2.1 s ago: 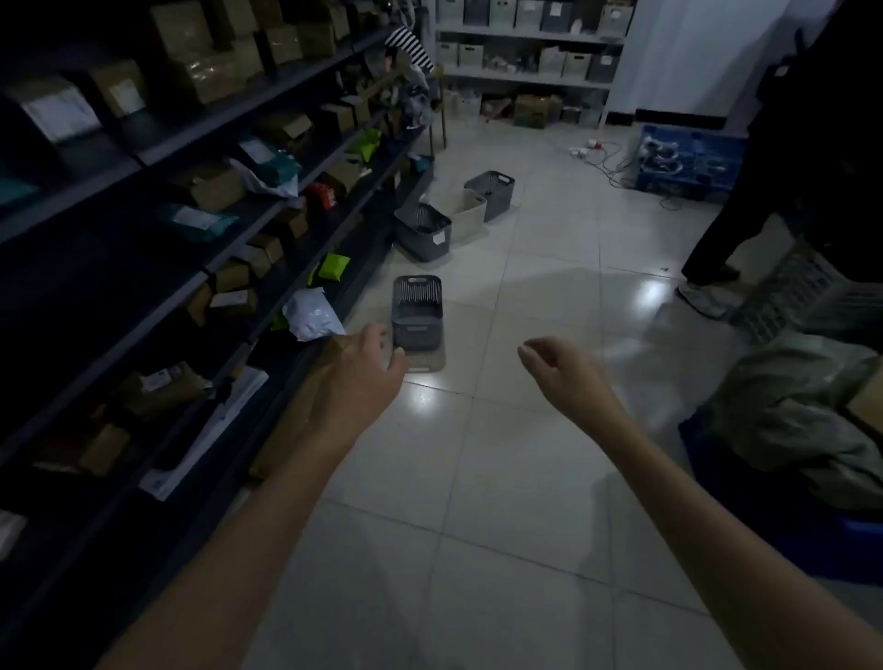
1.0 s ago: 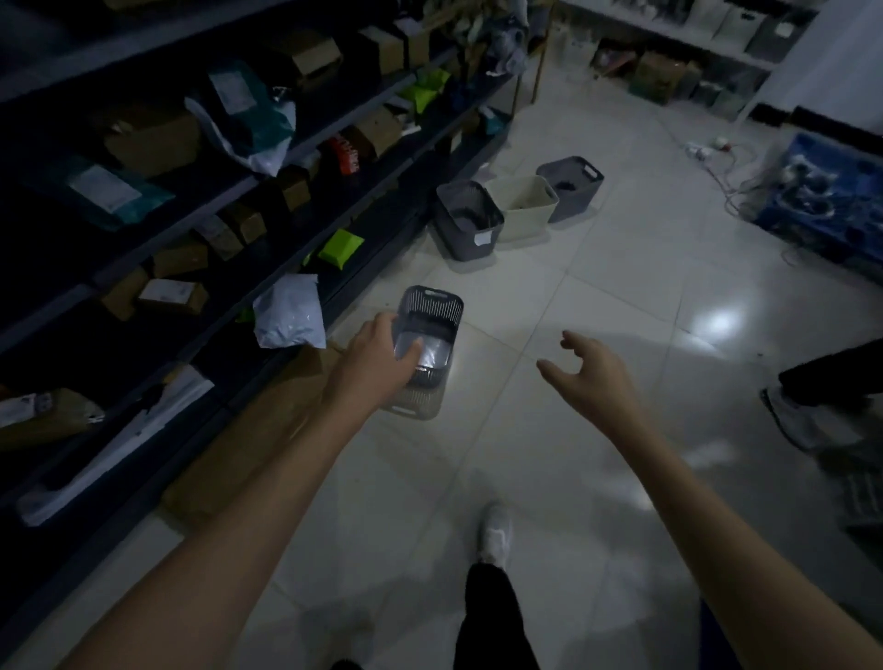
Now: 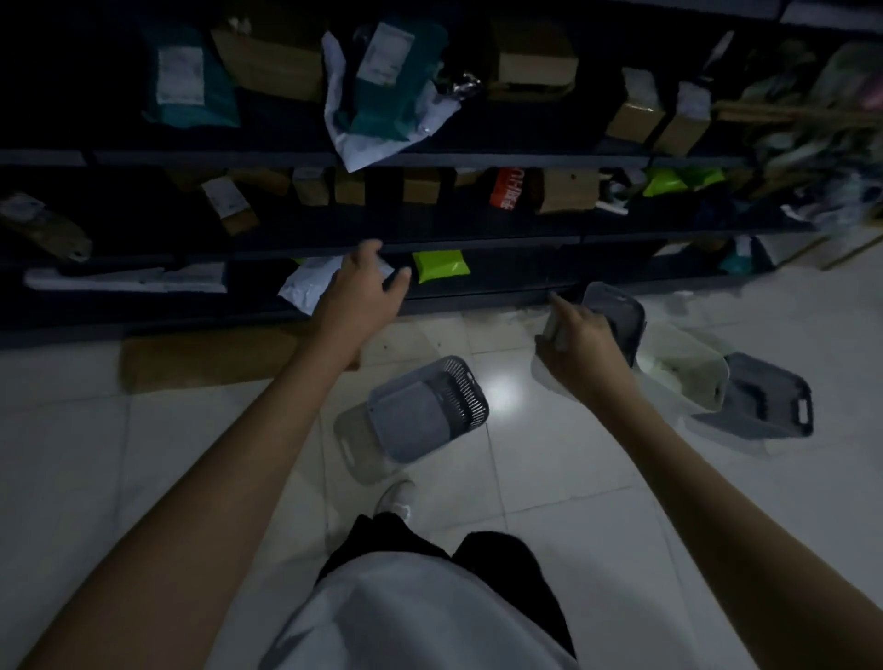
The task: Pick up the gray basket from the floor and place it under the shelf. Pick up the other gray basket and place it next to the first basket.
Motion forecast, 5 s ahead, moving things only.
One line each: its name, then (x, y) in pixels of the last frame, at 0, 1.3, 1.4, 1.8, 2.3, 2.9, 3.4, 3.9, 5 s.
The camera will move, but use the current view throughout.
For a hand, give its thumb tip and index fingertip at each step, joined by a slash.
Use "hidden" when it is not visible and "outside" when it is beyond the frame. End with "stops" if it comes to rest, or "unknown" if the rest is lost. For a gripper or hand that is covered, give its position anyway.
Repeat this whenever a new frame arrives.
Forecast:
gray slotted plastic basket: (426, 409) (426, 409) (426, 409) (426, 407) (442, 400) (528, 378) (516, 392) stops
gray slotted plastic basket with white label: (614, 318) (614, 318) (614, 318) (614, 318) (614, 318) (614, 318) (614, 318) (614, 318) (584, 339)
left hand: (406, 268)/(376, 244) (404, 389)/(385, 383) (403, 398)/(384, 393) (397, 436)/(373, 428) (412, 431)/(396, 423) (494, 383)/(481, 368) (482, 403)/(473, 387) (561, 358)/(543, 347) (605, 366)/(583, 372)
right hand: (536, 339)/(554, 293) (501, 351)/(501, 330) (489, 362)/(488, 339) (457, 399)/(467, 383) (483, 389)/(487, 376) (575, 382)/(582, 371) (566, 391)/(571, 379) (636, 364)/(638, 354) (636, 307)/(632, 294)

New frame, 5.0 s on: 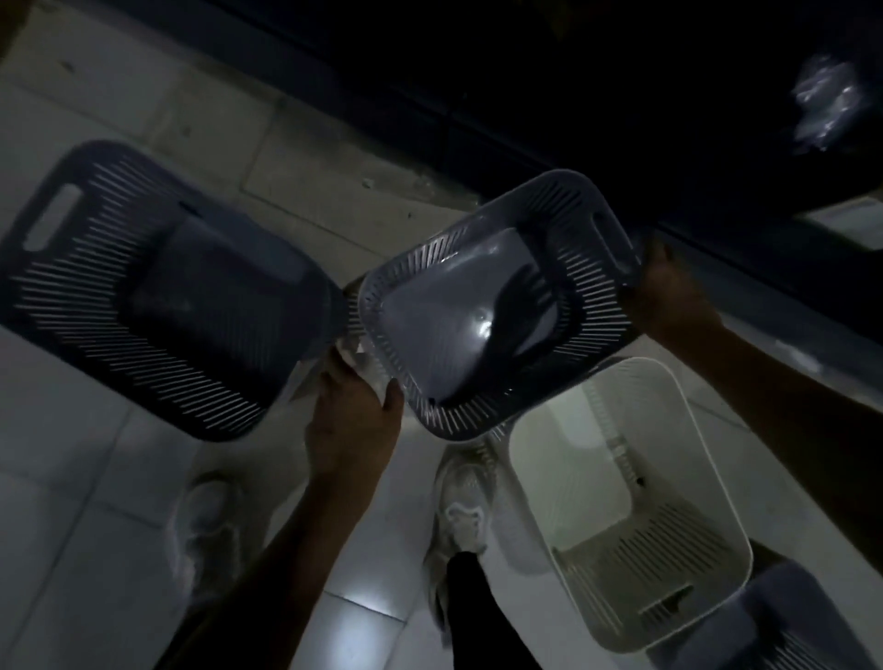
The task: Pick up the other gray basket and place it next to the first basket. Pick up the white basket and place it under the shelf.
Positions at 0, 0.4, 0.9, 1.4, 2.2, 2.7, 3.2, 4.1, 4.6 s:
gray slotted plastic basket with white label: (497, 304) (503, 316) (501, 300) (449, 248) (159, 272) (202, 276) (231, 307) (346, 338) (319, 307)
left hand: (396, 379)/(334, 354) (414, 356)/(385, 336) (333, 314)/(299, 243) outside outside outside outside (182, 248)/(181, 191) (440, 429)/(460, 345)
right hand: (622, 289)/(644, 250) (614, 269)/(619, 240) (666, 300)/(695, 242) (614, 375)/(722, 267) (54, 424)/(167, 362) (166, 390)/(246, 345) (215, 344)/(302, 318) (409, 430)/(481, 395) outside

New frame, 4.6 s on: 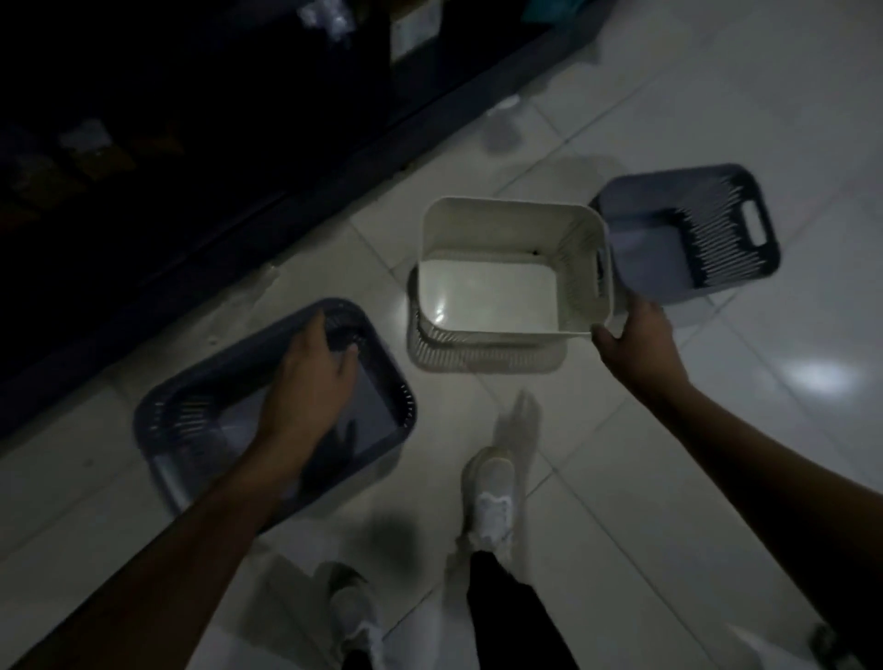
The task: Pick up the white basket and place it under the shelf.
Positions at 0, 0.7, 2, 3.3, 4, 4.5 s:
white slotted plastic basket: (513, 271) (503, 276) (477, 196) (261, 392) (253, 409) (290, 406)
left hand: (351, 346)/(314, 313) (446, 282)/(409, 255) (329, 219)/(323, 178) (17, 556)/(27, 497) (12, 570)/(13, 506) (124, 521)/(118, 484)
right hand: (589, 327)/(613, 298) (609, 278)/(610, 271) (640, 184)/(637, 144) (379, 338)/(360, 306) (360, 366)/(344, 331) (370, 383)/(361, 350)

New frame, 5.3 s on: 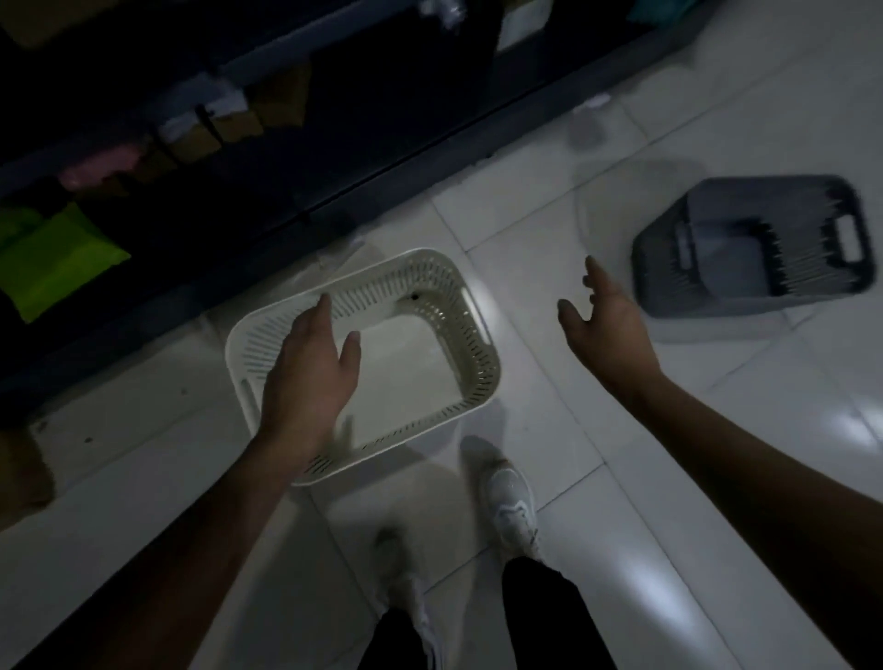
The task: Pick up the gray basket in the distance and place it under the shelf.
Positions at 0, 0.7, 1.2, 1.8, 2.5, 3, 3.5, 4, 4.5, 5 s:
gray slotted plastic basket: (752, 246) (752, 246) (752, 246) (752, 246) (796, 192) (871, 110) (778, 161) (449, 254) (357, 315) (350, 348)
left hand: (354, 330)/(321, 289) (879, 265)/(846, 215) (869, 183)/(836, 148) (727, 209)/(684, 187) (726, 169)/(717, 143) (787, 52)/(784, 36) (639, 128)/(626, 83) (244, 283)/(218, 230) (138, 374)/(115, 319) (134, 393)/(122, 355)
right hand: (563, 301)/(595, 255) outside outside outside outside outside outside (618, 203)/(622, 139) (493, 264)/(506, 213) (496, 296)/(497, 237)

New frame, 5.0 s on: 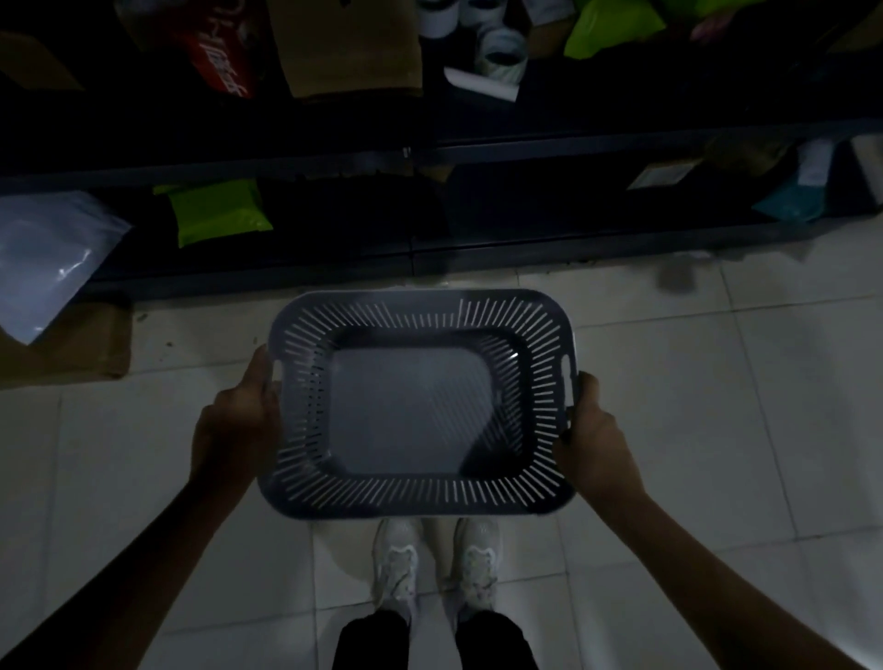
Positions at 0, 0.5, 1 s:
left hand: (271, 375)/(273, 343) (266, 374)/(261, 332) (305, 393)/(291, 352)
right hand: (545, 423)/(567, 380) (520, 429)/(542, 386) (505, 428)/(528, 385)

